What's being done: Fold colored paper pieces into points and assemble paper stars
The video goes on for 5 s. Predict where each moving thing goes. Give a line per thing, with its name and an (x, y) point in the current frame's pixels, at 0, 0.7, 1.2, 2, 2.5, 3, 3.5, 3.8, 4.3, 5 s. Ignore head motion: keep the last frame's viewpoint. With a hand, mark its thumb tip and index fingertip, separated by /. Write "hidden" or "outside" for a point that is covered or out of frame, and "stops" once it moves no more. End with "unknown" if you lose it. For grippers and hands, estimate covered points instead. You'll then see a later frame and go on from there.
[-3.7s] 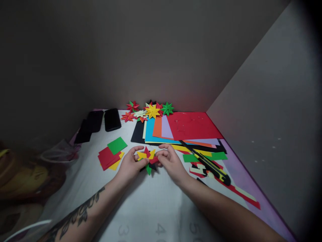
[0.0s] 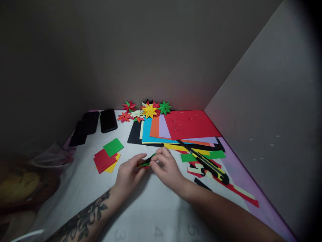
right hand: (153, 161)/(152, 164) (152, 162)/(149, 165) (152, 162)/(155, 153) (154, 161)/(153, 158) (153, 164)/(148, 165) (152, 162)/(150, 167) (151, 162)/(151, 164) (151, 164)/(149, 164) (153, 164)/(151, 165) (151, 164)/(152, 154)

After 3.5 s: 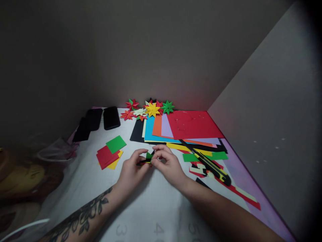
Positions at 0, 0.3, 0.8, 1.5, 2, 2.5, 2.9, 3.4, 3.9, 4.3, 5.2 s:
right hand: (154, 161)/(153, 162) (153, 163)/(152, 163) (155, 163)/(153, 164) (154, 162)/(155, 153) (154, 160)/(157, 146) (157, 160)/(156, 157) (157, 161)/(154, 161) (156, 163)/(152, 164) (155, 162)/(156, 166) (154, 162)/(156, 163) (156, 161)/(156, 163)

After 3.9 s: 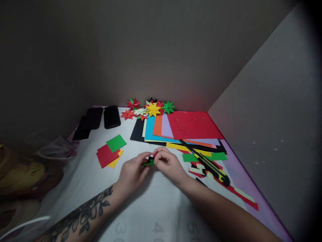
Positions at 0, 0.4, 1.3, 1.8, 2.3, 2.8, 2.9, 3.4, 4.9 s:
left hand: (148, 166)/(150, 155) (148, 163)/(148, 151) (152, 164)/(149, 153) (153, 165)/(151, 152) (152, 160)/(147, 149) (151, 162)/(148, 152) (151, 162)/(148, 151) (148, 163)/(148, 152) (151, 165)/(150, 154)
right hand: (155, 160)/(156, 165) (154, 160)/(156, 162) (157, 160)/(156, 162) (155, 159)/(159, 151) (156, 158)/(159, 148) (157, 161)/(154, 159) (155, 162)/(153, 162) (156, 161)/(154, 163) (157, 162)/(154, 166)

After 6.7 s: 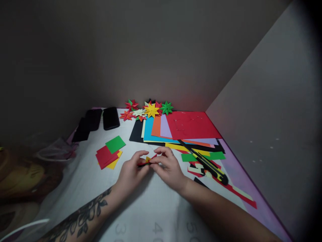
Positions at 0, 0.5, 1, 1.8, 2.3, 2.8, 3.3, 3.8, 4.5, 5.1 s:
left hand: (148, 165)/(148, 154) (147, 165)/(148, 154) (148, 165)/(148, 154) (147, 166)/(149, 156) (149, 165)/(146, 152) (151, 167)/(149, 153) (155, 165)/(149, 154) (151, 161)/(145, 150) stops
right hand: (153, 164)/(150, 163) (155, 162)/(152, 164) (153, 164)/(153, 163) (153, 163)/(154, 164) (153, 165)/(151, 165) (155, 164)/(155, 164) (154, 159)/(159, 149) (157, 158)/(157, 155) (154, 160)/(153, 163) (155, 161)/(152, 162)

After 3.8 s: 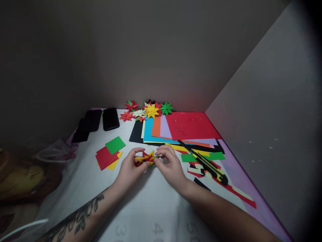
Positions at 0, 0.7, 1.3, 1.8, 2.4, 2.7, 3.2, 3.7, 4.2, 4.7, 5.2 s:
left hand: (151, 161)/(145, 151) (147, 164)/(146, 152) (150, 163)/(146, 151) (152, 165)/(146, 153) (153, 167)/(148, 154) (154, 166)/(148, 154) (150, 159)/(145, 152) (150, 164)/(147, 149) (149, 164)/(147, 150) (147, 167)/(149, 151) (150, 164)/(146, 149)
right hand: (156, 158)/(156, 155) (154, 160)/(152, 163) (154, 161)/(152, 162) (153, 163)/(149, 163) (153, 161)/(157, 155) (155, 157)/(160, 149) (156, 160)/(159, 149) (156, 161)/(152, 160) (154, 162)/(151, 163) (155, 161)/(154, 165) (153, 164)/(150, 163)

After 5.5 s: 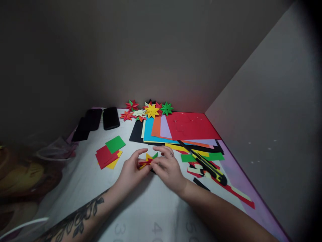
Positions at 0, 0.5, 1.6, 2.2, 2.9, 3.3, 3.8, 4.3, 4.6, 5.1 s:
left hand: (152, 164)/(148, 150) (155, 167)/(151, 152) (149, 163)/(147, 150) (146, 166)/(148, 153) (145, 162)/(149, 161) (146, 161)/(148, 160) (146, 165)/(150, 165) (148, 165)/(149, 160) (151, 165)/(148, 152) (152, 161)/(146, 153)
right hand: (154, 163)/(152, 166) (154, 162)/(158, 154) (154, 162)/(151, 162) (155, 162)/(152, 164) (157, 163)/(152, 160) (156, 164)/(149, 159) (156, 164)/(150, 161) (156, 165)/(150, 165) (154, 161)/(155, 158) (157, 155)/(161, 146)

